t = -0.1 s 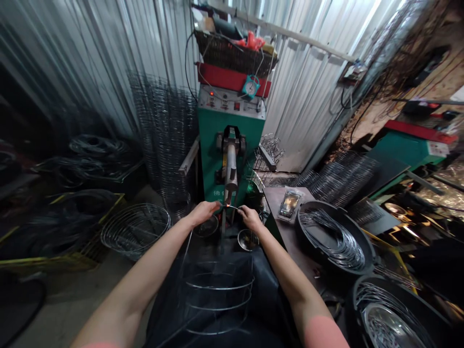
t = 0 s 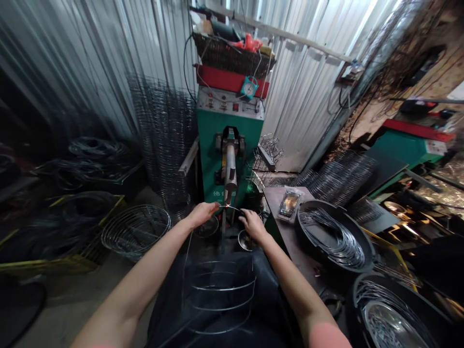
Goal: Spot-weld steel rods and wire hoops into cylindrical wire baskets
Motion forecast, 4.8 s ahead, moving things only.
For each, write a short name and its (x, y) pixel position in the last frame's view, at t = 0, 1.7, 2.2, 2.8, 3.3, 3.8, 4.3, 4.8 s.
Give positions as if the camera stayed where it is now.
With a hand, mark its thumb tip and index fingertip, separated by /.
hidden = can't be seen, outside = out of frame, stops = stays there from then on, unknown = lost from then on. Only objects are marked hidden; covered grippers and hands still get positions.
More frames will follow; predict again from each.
wire basket with long loop: (221, 285) hidden hidden (203, 275) (206, 261) (206, 269) (210, 252) (210, 240)
short steel rod: hidden hidden hidden hidden hidden (240, 234) (236, 219) (233, 210)
right hand: (240, 217)/(240, 212) (378, 319)/(382, 320) (382, 340)/(377, 338) outside (269, 239)/(268, 243) (239, 232)/(240, 240) (236, 218)/(236, 225) (233, 209)/(234, 214)

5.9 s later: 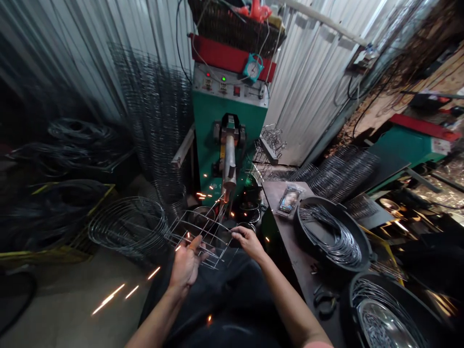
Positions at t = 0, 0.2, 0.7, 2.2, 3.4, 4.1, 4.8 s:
wire basket with long loop: (201, 235) (203, 238) (216, 260) (207, 250) (202, 247) (200, 239) (199, 235)
short steel rod: hidden hidden hidden hidden (236, 215) (229, 206) hidden
left hand: (202, 238)/(196, 240) (199, 240)/(194, 241) (195, 307)/(214, 296) (203, 261)/(194, 252) (195, 258)/(190, 253) (192, 248)/(187, 243) (196, 244)/(187, 242)
right hand: (231, 235)/(229, 235) (231, 241)/(229, 244) (244, 242)/(238, 249) (376, 322)/(373, 324) (237, 215)/(236, 222) (232, 206)/(231, 211) (226, 241)/(224, 245)

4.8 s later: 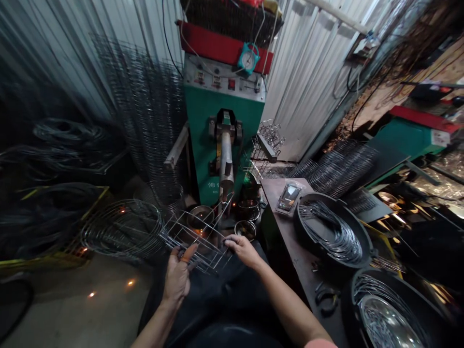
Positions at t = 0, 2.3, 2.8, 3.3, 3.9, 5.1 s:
curved wire basket frame: hidden hidden hidden (185, 285) (225, 261) hidden
right hand: (224, 244)/(223, 249) (258, 252)/(255, 255) (258, 252)/(255, 254) (263, 273)/(248, 251) (244, 271)/(231, 268) (324, 241)/(329, 235)

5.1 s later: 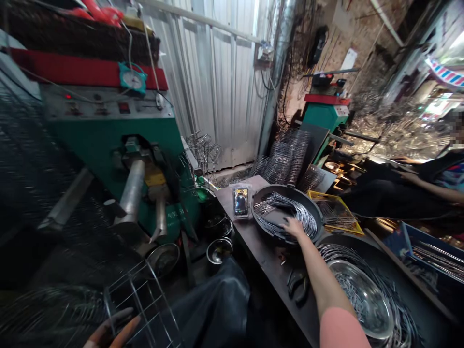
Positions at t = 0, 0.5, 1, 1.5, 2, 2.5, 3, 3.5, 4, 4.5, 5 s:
curved wire basket frame: hidden hidden (145, 325) (145, 325) (145, 326) (139, 336) outside (103, 313) (130, 288) (129, 281) (130, 277)
U-shaped wire hoop: hidden hidden hidden hidden (297, 188) (317, 193) (270, 227) (191, 258) (176, 256) (172, 249) (173, 246)
right hand: (283, 226)/(287, 218) (292, 235)/(291, 231) (290, 238)/(286, 233) (293, 224)/(290, 222) (308, 193)/(306, 192) (321, 184)/(326, 189) (278, 225)/(275, 221) (210, 237)/(208, 236) (192, 237)/(190, 237) (187, 232)/(184, 233) (186, 228)/(184, 229)

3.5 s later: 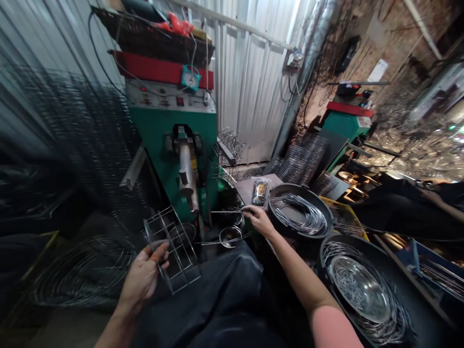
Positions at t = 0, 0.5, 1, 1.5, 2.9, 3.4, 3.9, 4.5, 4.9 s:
curved wire basket frame: (172, 249) (182, 240) (182, 235) (182, 233) (181, 231) (183, 229) (183, 229) stops
U-shaped wire hoop: (228, 226) (212, 226) (208, 220) (208, 218) (215, 213) (212, 219) (207, 212) stops
left hand: (171, 246)/(167, 244) (181, 230)/(178, 231) (180, 224)/(179, 226) (180, 220)/(179, 222) (181, 217)/(177, 219) (183, 217)/(179, 218) (182, 215)/(179, 217) (181, 213)/(178, 216) (180, 209)/(177, 212)
right hand: (244, 213)/(241, 213) (225, 213)/(222, 214) (220, 209)/(217, 210) (219, 206)/(217, 207) (239, 216)/(235, 213) (211, 215)/(211, 214) (208, 211)/(208, 211) (205, 209)/(205, 210) (203, 206)/(204, 207)

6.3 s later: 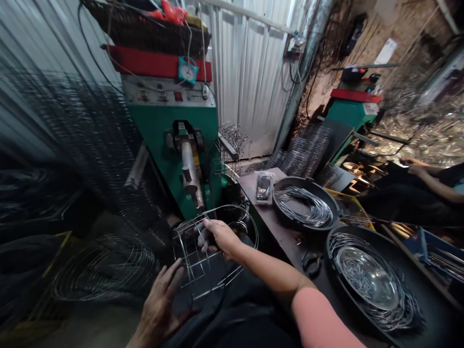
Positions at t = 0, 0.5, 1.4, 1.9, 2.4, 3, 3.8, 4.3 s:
curved wire basket frame: (197, 256) (197, 261) (171, 262) (164, 268) (156, 275) (183, 250) (191, 231) (192, 229)
U-shaped wire hoop: (236, 235) (230, 234) (222, 234) (215, 245) (205, 253) (207, 231) (212, 215) (212, 211)
left hand: (193, 305)/(186, 273) (196, 317)/(190, 290) (163, 277)/(161, 264) unknown
right hand: (204, 216)/(197, 228) (210, 213)/(200, 223) (251, 223)/(247, 220) (247, 232)/(241, 231) (221, 255)/(217, 250) (206, 225)/(209, 226) (205, 209)/(209, 210) (204, 205)/(207, 206)

